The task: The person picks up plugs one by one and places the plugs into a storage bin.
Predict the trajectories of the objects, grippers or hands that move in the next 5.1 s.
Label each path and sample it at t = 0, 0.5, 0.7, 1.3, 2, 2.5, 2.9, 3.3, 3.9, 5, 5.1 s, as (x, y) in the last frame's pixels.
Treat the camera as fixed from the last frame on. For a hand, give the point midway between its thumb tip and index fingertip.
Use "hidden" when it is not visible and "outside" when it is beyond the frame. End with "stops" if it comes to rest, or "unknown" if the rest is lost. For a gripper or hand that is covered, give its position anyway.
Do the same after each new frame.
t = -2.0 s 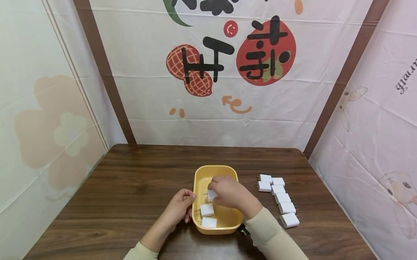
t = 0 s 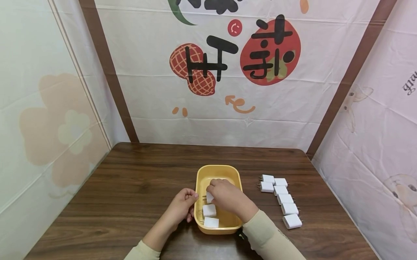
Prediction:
right hand: (202, 198) (201, 200) (201, 201) (201, 201) (200, 201) (200, 201) (199, 199) (204, 191) (220, 182) (250, 180) (253, 182)

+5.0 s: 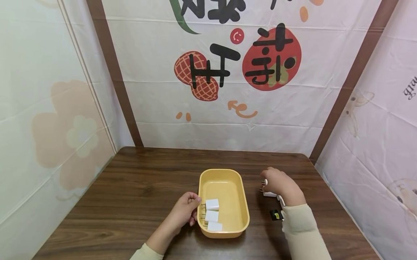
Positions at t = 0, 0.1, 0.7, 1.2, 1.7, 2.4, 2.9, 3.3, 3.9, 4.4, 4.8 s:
white plug: (268, 193) (268, 193) (268, 190) (266, 191) (267, 190) (266, 190) (264, 187) (261, 185) (256, 181) (251, 179) (248, 178)
right hand: (253, 184) (255, 186) (260, 189) (260, 191) (260, 191) (258, 190) (255, 187) (253, 185) (248, 182) (241, 179) (238, 179)

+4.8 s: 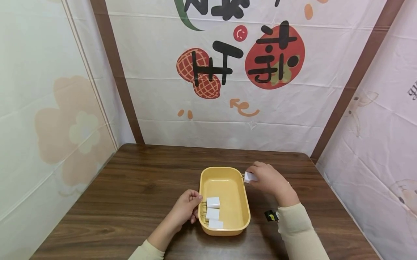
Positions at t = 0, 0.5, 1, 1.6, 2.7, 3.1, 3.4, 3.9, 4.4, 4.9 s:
white plug: (250, 177) (245, 178) (241, 178) (233, 179) (223, 177) (219, 178) (217, 179) (214, 183) (212, 186) (211, 188)
right hand: (240, 177) (234, 178) (231, 178) (223, 179) (214, 178) (209, 179) (208, 180) (204, 183) (203, 186) (203, 188)

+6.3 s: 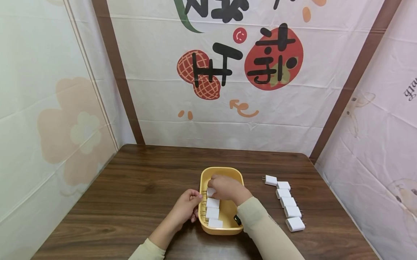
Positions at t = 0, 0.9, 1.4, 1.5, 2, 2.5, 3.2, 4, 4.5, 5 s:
right hand: (202, 193) (202, 193) (201, 190) (201, 190) (202, 187) (205, 183) (213, 179) (221, 181) (224, 179) (234, 174)

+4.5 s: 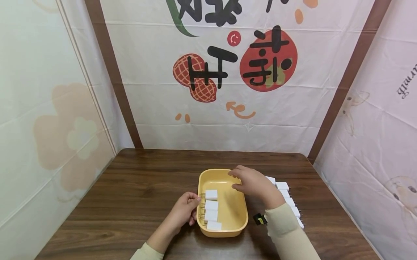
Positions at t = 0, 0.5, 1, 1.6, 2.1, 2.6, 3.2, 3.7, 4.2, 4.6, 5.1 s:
white plug: (272, 180) hidden hidden hidden hidden hidden (265, 180) (265, 180) (264, 180) (262, 178) (258, 174)
right hand: (222, 181) (231, 175) (240, 174) (247, 176) (250, 177) (252, 177) (256, 178) (257, 178) (256, 178) (253, 177) (248, 173)

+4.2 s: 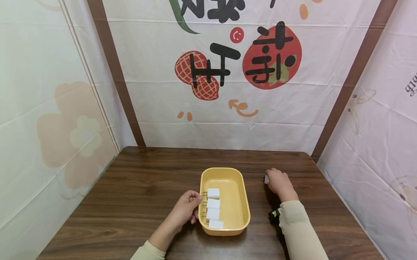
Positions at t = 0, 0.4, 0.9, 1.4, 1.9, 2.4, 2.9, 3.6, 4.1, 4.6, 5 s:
white plug: (267, 179) (265, 177) (261, 173) (255, 171) (244, 173) (241, 173) (237, 170) (232, 168) (225, 169) (221, 170) (217, 173)
right hand: (258, 177) (256, 176) (251, 172) (245, 169) (234, 172) (231, 171) (226, 170) (221, 168) (214, 169) (210, 170) (208, 172)

